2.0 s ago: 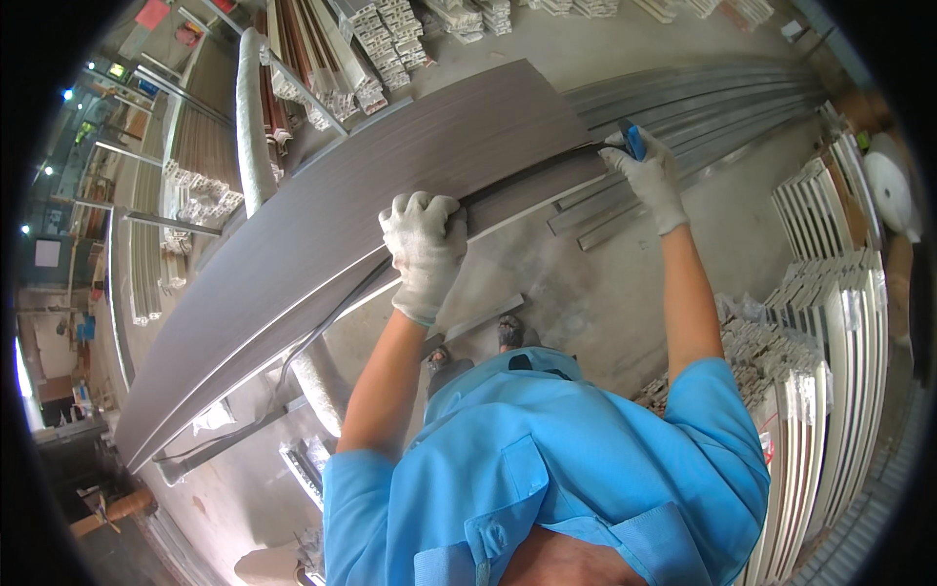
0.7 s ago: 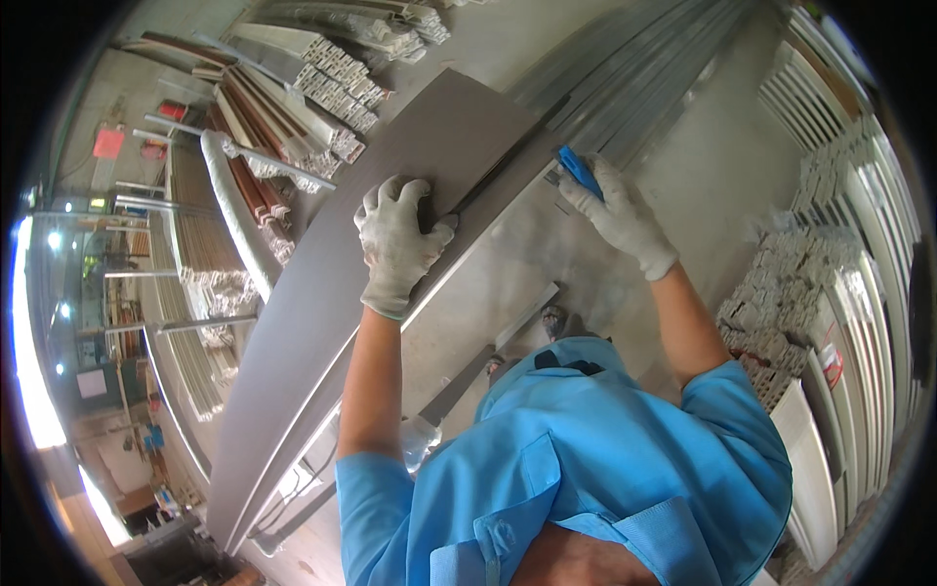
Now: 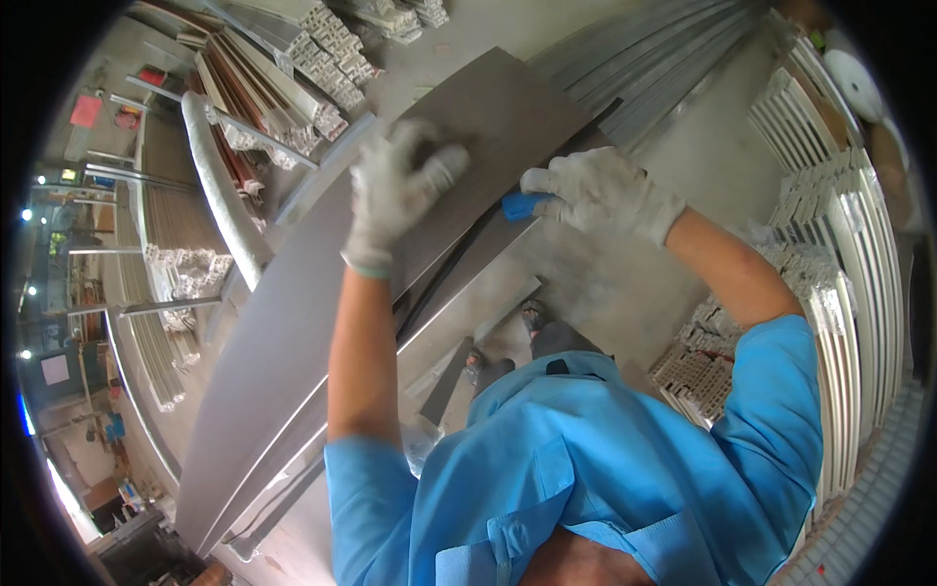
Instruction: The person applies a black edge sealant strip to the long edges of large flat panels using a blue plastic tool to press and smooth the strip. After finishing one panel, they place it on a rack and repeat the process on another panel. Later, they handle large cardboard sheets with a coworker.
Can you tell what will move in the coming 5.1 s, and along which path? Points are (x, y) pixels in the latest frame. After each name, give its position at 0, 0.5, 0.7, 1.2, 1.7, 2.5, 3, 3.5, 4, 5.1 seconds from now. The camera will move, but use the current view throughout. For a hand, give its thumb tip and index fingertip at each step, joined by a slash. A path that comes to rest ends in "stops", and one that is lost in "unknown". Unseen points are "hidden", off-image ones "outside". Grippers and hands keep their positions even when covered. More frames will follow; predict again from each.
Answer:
blue utility knife: (527, 205) (556, 183) (579, 165) (728, 70) (615, 87) (607, 239) (610, 150) (568, 167) (337, 389) (444, 285)
long black edge strip: (422, 305) (422, 305) (422, 305) (422, 305) (488, 210) (392, 380) (316, 383) (325, 396) (329, 402) (335, 400)
left hand: (467, 158)/(443, 138) (434, 131)/(392, 143) (433, 134)/(391, 142) (430, 133)/(385, 123) (580, 147)/(569, 114) (355, 437)/(356, 426) (287, 432)/(281, 431) (298, 435)/(288, 437) (312, 430)/(302, 429) (312, 438)/(304, 435)
right hand: (533, 210)/(538, 187) (568, 191)/(554, 167) (589, 171)/(573, 147) (705, 72)/(710, 70) (587, 103)/(590, 117) (596, 237)/(606, 218) (604, 158)/(624, 139) (566, 175)/(581, 162) (340, 403)/(348, 377) (443, 302)/(463, 274)

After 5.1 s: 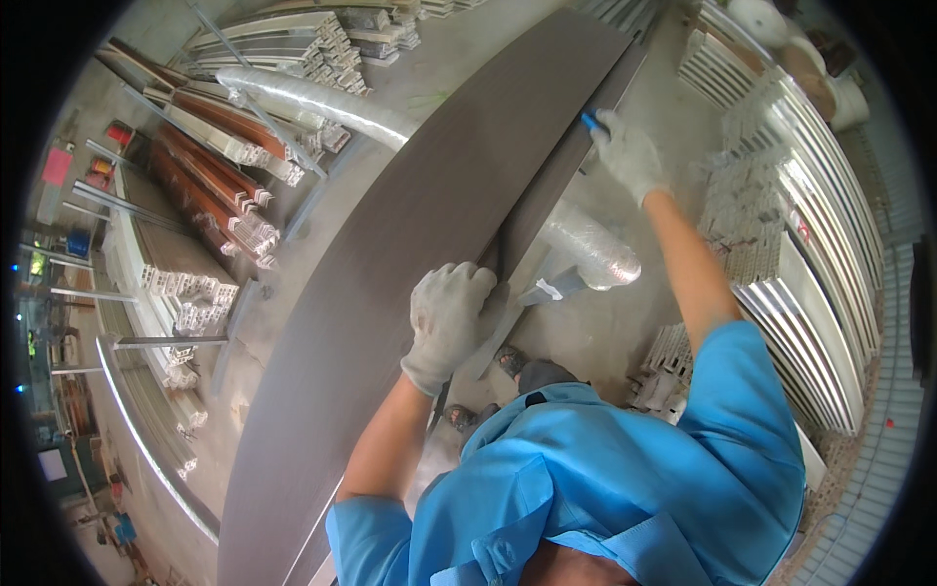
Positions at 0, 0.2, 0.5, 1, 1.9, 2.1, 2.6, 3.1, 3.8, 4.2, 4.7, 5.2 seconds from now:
blue utility knife: (591, 123) (541, 209) (556, 201) (555, 196) (561, 194) (561, 210) (517, 247) (405, 426) (393, 450) (367, 485) (343, 541) (360, 501)
long black edge strip: (499, 264) (502, 252) (486, 331) (354, 479) (338, 433) (366, 410) (395, 414) (382, 469) (344, 516) (344, 531) (336, 527) (307, 577)
left hand: (500, 293)/(487, 294) (500, 280)/(489, 289) (472, 371)/(479, 364) (328, 557)/(317, 550) (290, 516)/(287, 509) (289, 520)/(286, 516) (332, 544)/(328, 544) (343, 549)/(342, 547) outside outside outside outside
right hand: (598, 130)/(601, 116) (556, 222)/(555, 199) (557, 210)/(555, 181) (556, 202)/(554, 176) (558, 200)/(562, 171) (553, 218)/(554, 189) (517, 258)/(532, 232) (406, 441)/(413, 410) (389, 461)/(395, 435) (366, 496)/(373, 475) (346, 551)/(347, 534) (357, 510)/(358, 487)

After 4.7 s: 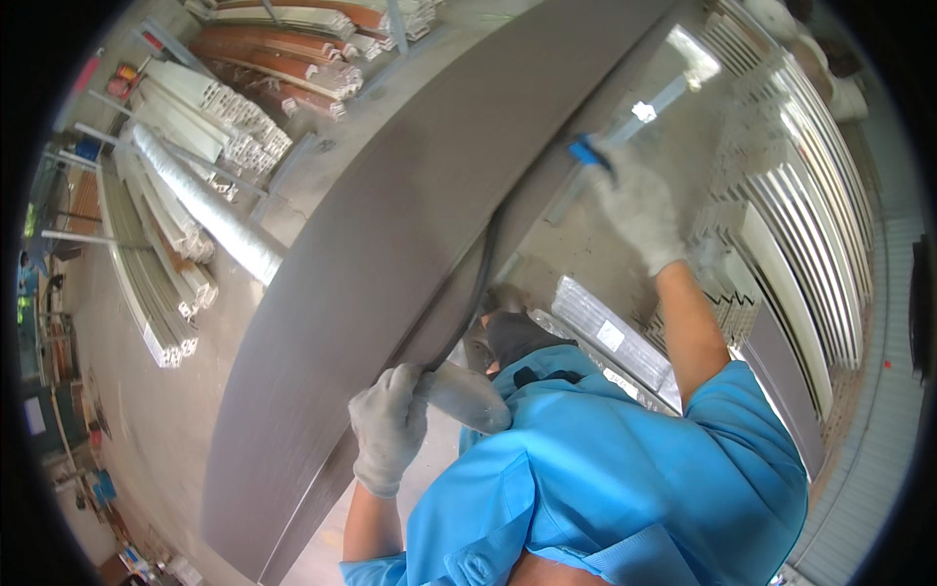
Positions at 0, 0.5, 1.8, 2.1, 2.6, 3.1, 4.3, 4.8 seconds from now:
blue utility knife: (587, 154) (585, 138) (386, 386) (399, 370) (402, 356) (418, 326) (386, 343) (274, 532)
long black edge strip: (488, 256) (420, 369) (339, 455) (339, 498) (298, 556) (278, 564) (280, 498) (255, 556)
left hand: (424, 374)/(421, 377) (369, 474)/(370, 459) (333, 488)/(328, 480) (344, 522)/(355, 510) outside (274, 578)/(271, 576) (256, 564)/(253, 564) (259, 565)/(256, 560)
right hand: (593, 164)/(596, 139) (585, 142)/(587, 119) (402, 408)/(398, 378) (407, 381)/(402, 351) (406, 365)/(401, 336) (408, 340)/(415, 304) (378, 357)/(392, 319) (276, 542)/(278, 528)

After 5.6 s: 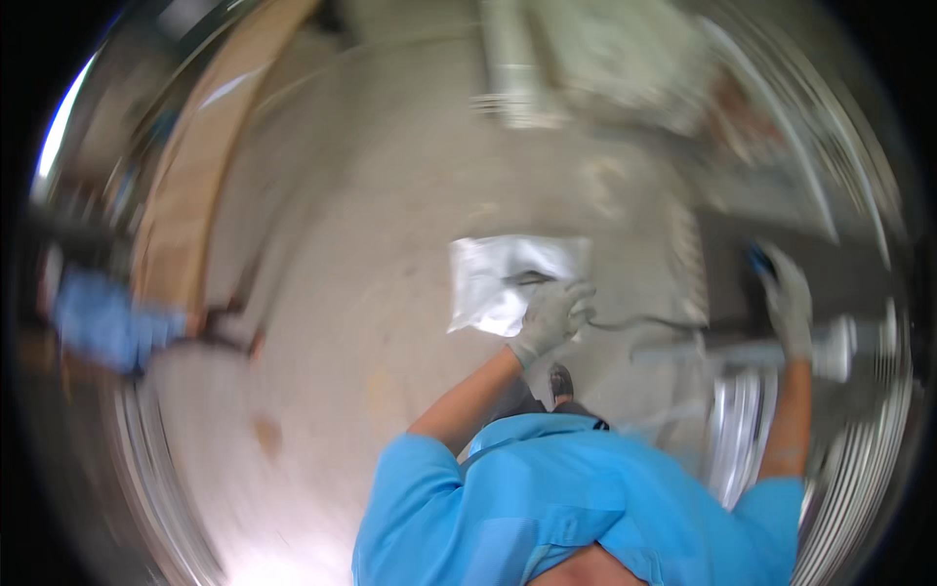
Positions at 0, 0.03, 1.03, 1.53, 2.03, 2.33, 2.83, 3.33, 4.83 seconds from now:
left hand: (585, 315)/(586, 295) (560, 314)/(559, 294) (449, 556)/(456, 549) (376, 567)/(379, 561) outside outside outside outside outside
right hand: (762, 280)/(767, 253) (759, 274)/(762, 250) (265, 462)/(260, 458) outside outside outside outside outside outside

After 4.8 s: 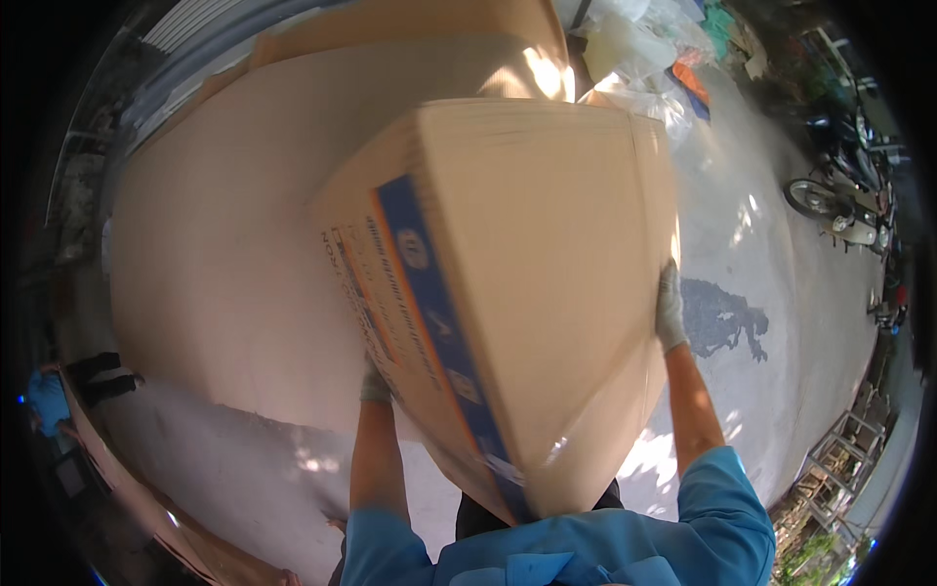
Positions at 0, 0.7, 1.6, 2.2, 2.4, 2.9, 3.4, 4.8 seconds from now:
large printed cardboard box: (505, 300) (692, 266) (651, 251) stops
bunch of corrugated cardboard sheets: (242, 249) (242, 249) (382, 262) (398, 278) (416, 259) (364, 277) (182, 381) outside
left hand: (390, 314)/(404, 303) (674, 235)/(658, 221) (397, 359)/(397, 361) (378, 352)/(376, 349) (356, 338)/(362, 331) (342, 345)/(355, 333) (194, 407)/(192, 394) outside
right hand: (684, 278)/(661, 274) (751, 288)/(761, 280) (582, 343)/(587, 316) (543, 323)/(544, 326) (545, 297)/(546, 298) (509, 399)/(510, 389) (499, 370)/(515, 299) unknown

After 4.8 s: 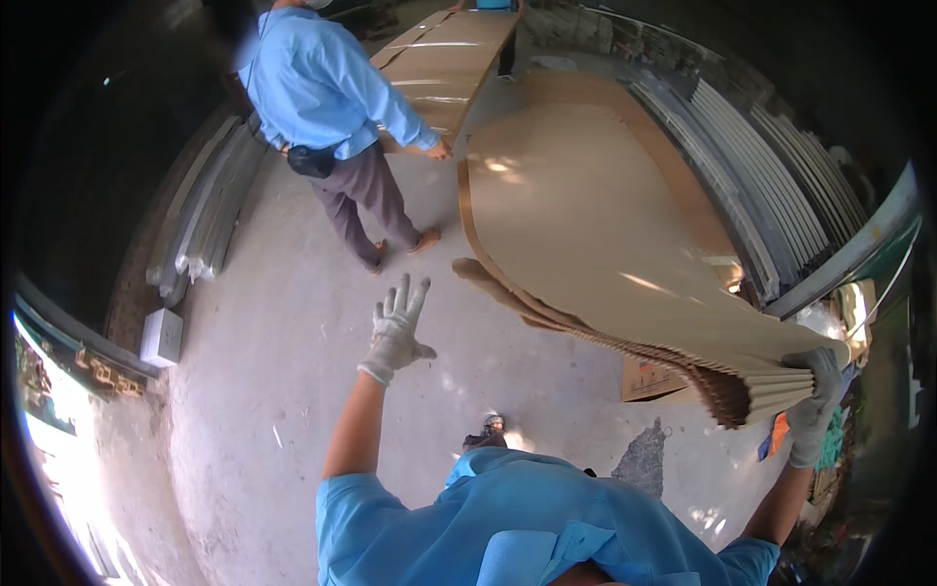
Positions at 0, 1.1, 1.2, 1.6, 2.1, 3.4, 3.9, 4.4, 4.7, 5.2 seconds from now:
bunch of corrugated cardboard sheets: (600, 242) (494, 519) (485, 532) (483, 579) outside outside outside outside outside outside
left hand: (442, 345)/(428, 269) outside outside outside outside outside outside outside outside outside

